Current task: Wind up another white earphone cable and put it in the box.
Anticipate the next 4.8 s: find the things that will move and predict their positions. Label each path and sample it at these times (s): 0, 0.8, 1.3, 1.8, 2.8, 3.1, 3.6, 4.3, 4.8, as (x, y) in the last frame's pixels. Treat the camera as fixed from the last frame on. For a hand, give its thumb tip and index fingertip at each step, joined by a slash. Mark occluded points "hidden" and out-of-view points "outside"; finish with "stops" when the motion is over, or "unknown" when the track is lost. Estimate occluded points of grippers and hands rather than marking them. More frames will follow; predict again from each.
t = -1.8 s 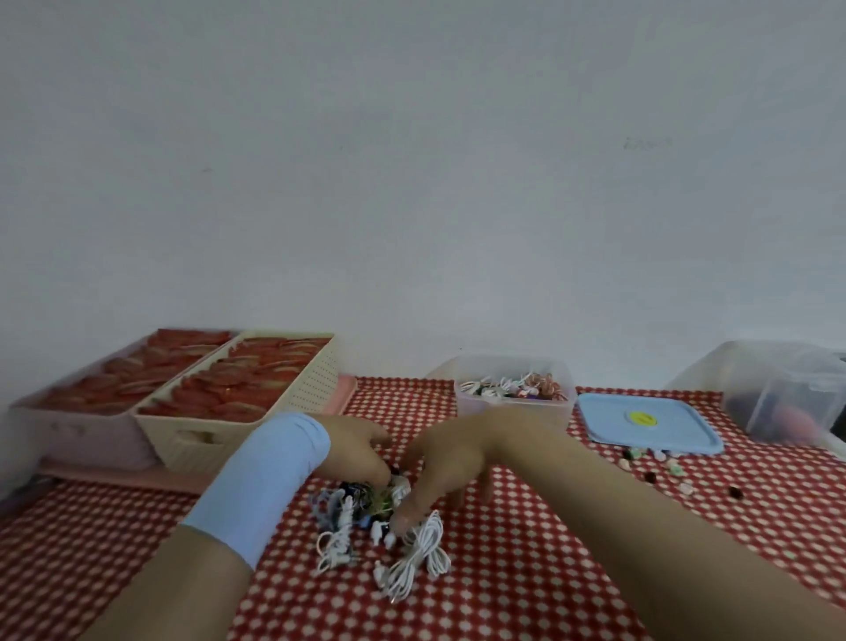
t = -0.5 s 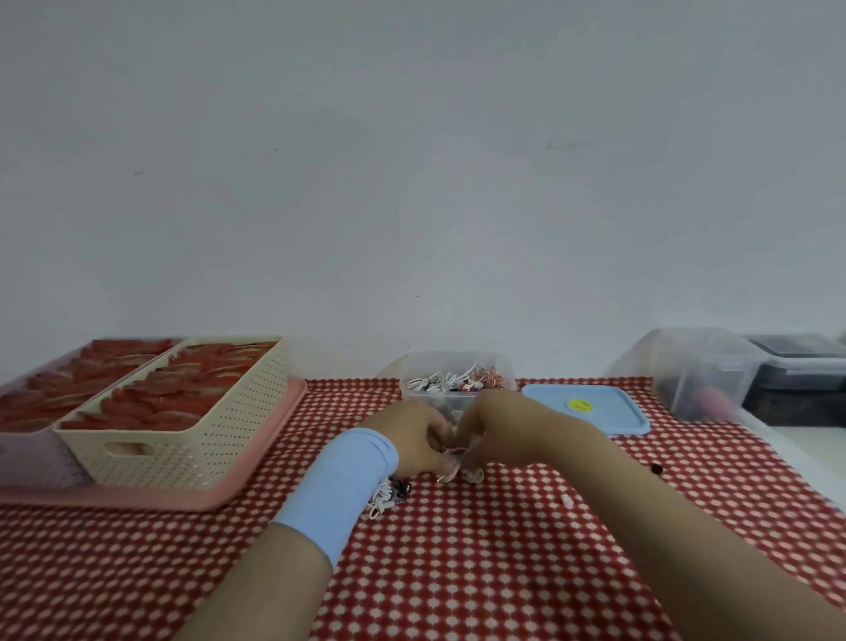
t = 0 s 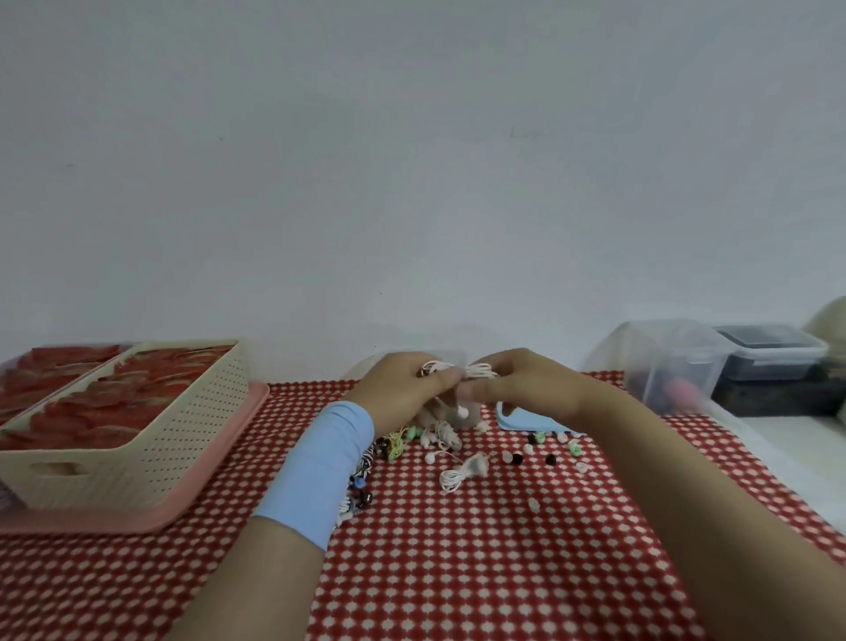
white earphones with grey band: (459, 371) (460, 450) (459, 452) (458, 452) (458, 451) (460, 452) (470, 455) stops
white silicone ear tip: hidden (506, 456) (506, 456) (497, 436) (480, 394) (482, 395) (479, 393) (477, 385) (485, 394)
left hand: (462, 372)/(460, 392) (473, 424)/(467, 400) (483, 410)/(484, 398) (474, 410)/(481, 396) (472, 401)/(476, 394) (474, 402)/(479, 397) (473, 399)/(475, 393) (470, 394)/(471, 387) (479, 402)/(483, 395)
right hand: (456, 386)/(461, 401) (486, 416)/(495, 419) (486, 384)/(488, 396) (500, 449)/(494, 450) (485, 395)/(470, 393) (486, 397)/(468, 395) (483, 388)/(469, 389) (481, 382)/(471, 384) (490, 398)/(473, 398)

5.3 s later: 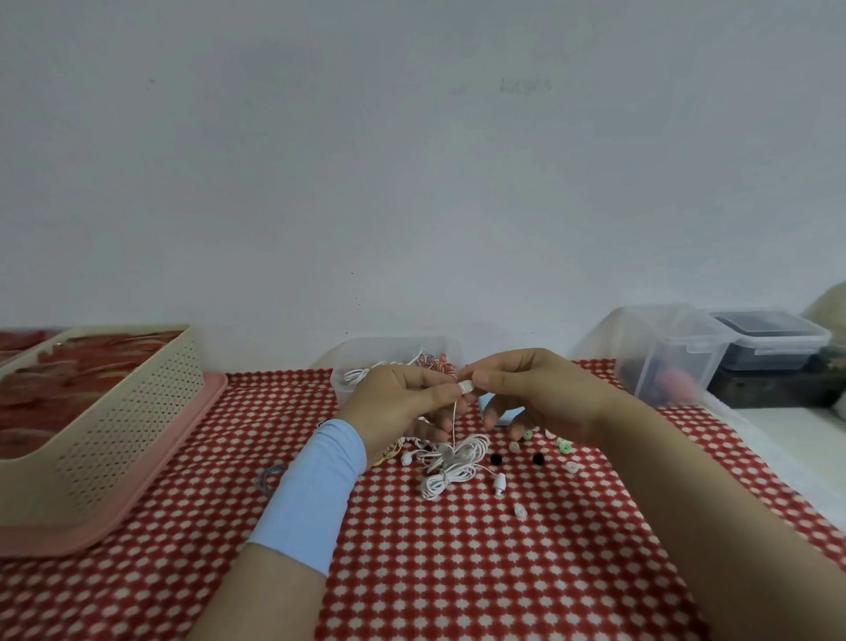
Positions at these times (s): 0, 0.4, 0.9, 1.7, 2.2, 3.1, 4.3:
white earphones with grey band: (456, 456) (458, 458) (460, 457) (475, 453) (506, 525) (506, 525) (460, 477)
white silicone ear tip: (467, 386) (471, 388) (466, 408) (442, 435) hidden hidden hidden
white silicone ear tip: (514, 447) (514, 447) (514, 447) (514, 447) (514, 447) hidden (480, 384)
left hand: (461, 390)/(464, 393) (463, 393)/(467, 399) (462, 414)/(466, 410) (442, 443)/(444, 439) (472, 429)/(477, 433) (480, 438)/(489, 441) (460, 402)/(466, 389)
right hand: (472, 383)/(454, 381) (472, 396)/(465, 385) (469, 409)/(459, 406) (483, 429)/(491, 443) (514, 435)/(498, 431) (488, 400)/(486, 405) (482, 392)/(477, 389)

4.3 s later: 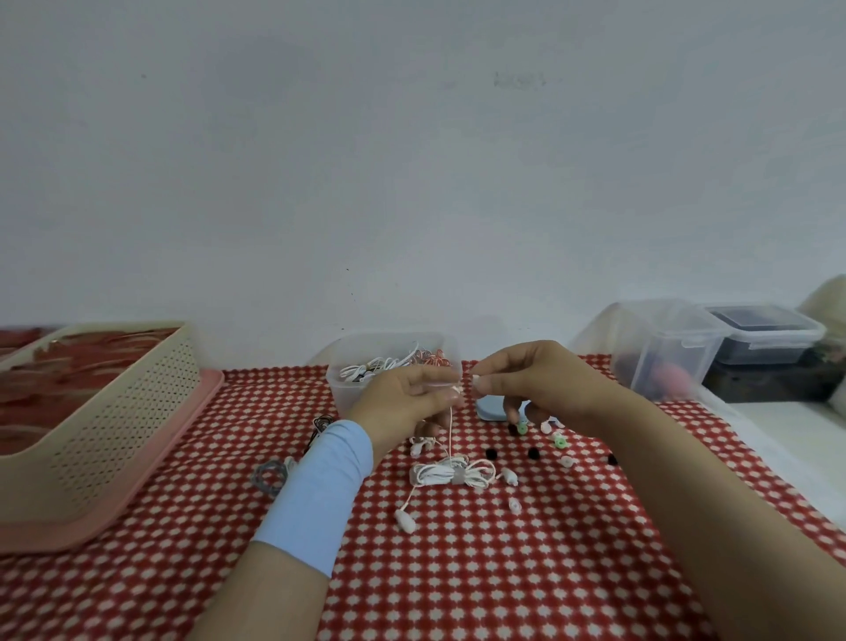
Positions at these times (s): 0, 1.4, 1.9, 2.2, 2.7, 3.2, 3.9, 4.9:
white silicone ear tip: (475, 379) (469, 392) (469, 392) (469, 395) (473, 393) (471, 403) (462, 383) (462, 385)
right hand: (477, 387)/(473, 385) (471, 394)/(454, 395) (474, 394)/(457, 394) (475, 400)/(457, 399) (482, 393)/(466, 386) (474, 404)/(467, 399) (463, 390)/(457, 377) (465, 384)/(452, 378)

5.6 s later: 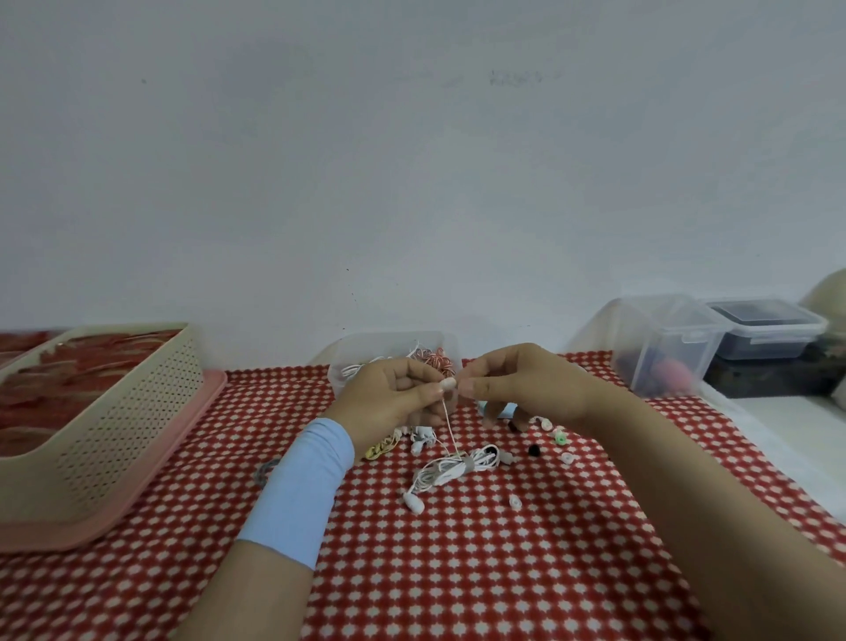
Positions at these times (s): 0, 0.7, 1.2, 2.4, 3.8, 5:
white earphones with grey band: (457, 465) (415, 365) (367, 325) (376, 365) stops
small coiled white earphones: hidden (433, 460) (433, 460) (434, 429) hidden (429, 444)
white silicone ear tip: (451, 382) (389, 317) hidden hidden hidden hidden
left hand: (444, 392)/(444, 384) (391, 331)/(392, 316) (355, 343)/(357, 341) (451, 444)/(450, 422) (495, 447)/(500, 435) (478, 406)/(486, 398)
right hand: (458, 387)/(452, 390) (447, 365)/(451, 376) (383, 316)/(394, 325) (447, 431)/(451, 435) (553, 423)/(542, 422) (518, 407)/(523, 407)

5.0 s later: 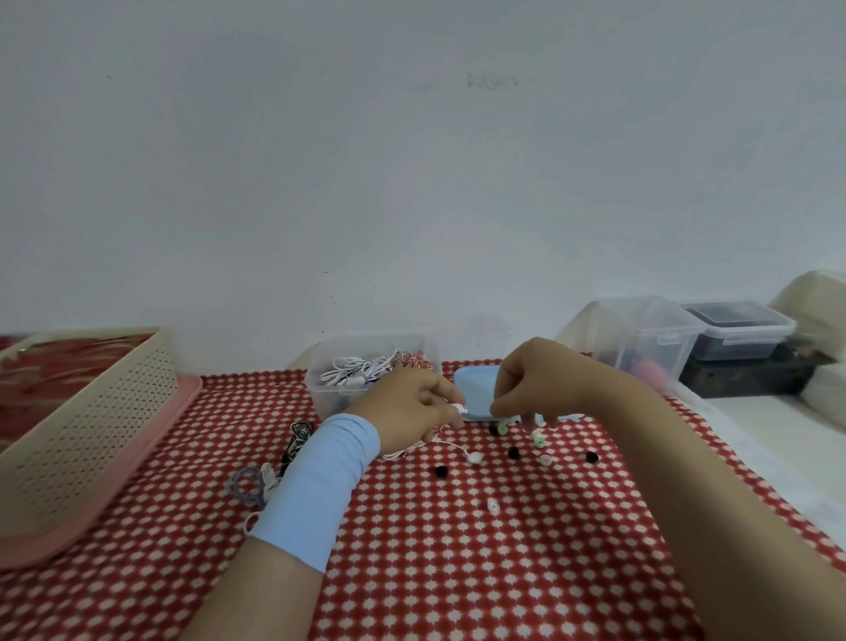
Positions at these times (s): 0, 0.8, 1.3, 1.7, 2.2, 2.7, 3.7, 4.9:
small coiled white earphones: (407, 448) (410, 436) (410, 437) (416, 435) (413, 430) (425, 431) (438, 443) (447, 431)
white silicone ear tip: hidden (440, 370) (441, 375) (443, 375) (442, 365) (449, 370) (451, 384) hidden
left hand: (457, 410)/(465, 401) (427, 376)/(439, 377) (425, 376)/(437, 376) (432, 379)/(445, 380) (430, 368)/(442, 369) (442, 372)/(452, 378) (444, 388)/(455, 385) (424, 400)/(427, 379)
right hand: (498, 410)/(502, 410) (450, 372)/(431, 370) (450, 374)/(435, 378) (449, 374)/(433, 378) (449, 362)/(432, 361) (450, 375)/(444, 367) (456, 386)/(440, 383) (470, 458)/(485, 458)

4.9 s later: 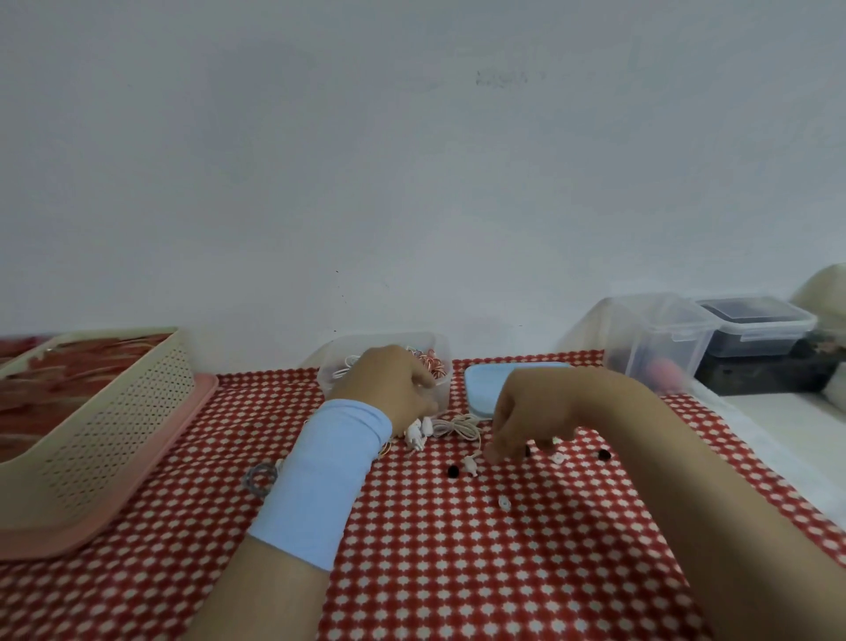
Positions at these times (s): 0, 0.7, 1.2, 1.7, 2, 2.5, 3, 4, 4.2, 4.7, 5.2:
small coiled white earphones: (457, 428) (452, 426) (449, 424) (438, 426) (437, 430) (439, 435) (438, 436) (440, 431) (440, 433) (440, 445) (432, 436)
translucent white ear tip: (504, 502) hidden hidden (458, 366) (455, 370) (453, 377) (452, 374) (444, 366) (451, 371) (447, 387) (450, 372)
left hand: (434, 398)/(437, 377) (481, 435)/(484, 433) (441, 364)/(454, 361) (440, 363)/(452, 371) (440, 362)/(451, 379) (444, 371)/(458, 380) (442, 371)/(453, 375) (439, 375)/(449, 366) (441, 378)/(450, 368) (443, 392)/(451, 388) (445, 379)/(452, 375)
right hand: (481, 455)/(496, 455) (497, 411)/(483, 411) (475, 367)/(465, 367) (461, 371)/(455, 370) (460, 374)/(448, 373) (460, 379)/(444, 380) (457, 369)/(444, 368) (451, 362)/(441, 362) (458, 354)/(440, 361) (450, 385)/(433, 382) (458, 361)/(443, 371)

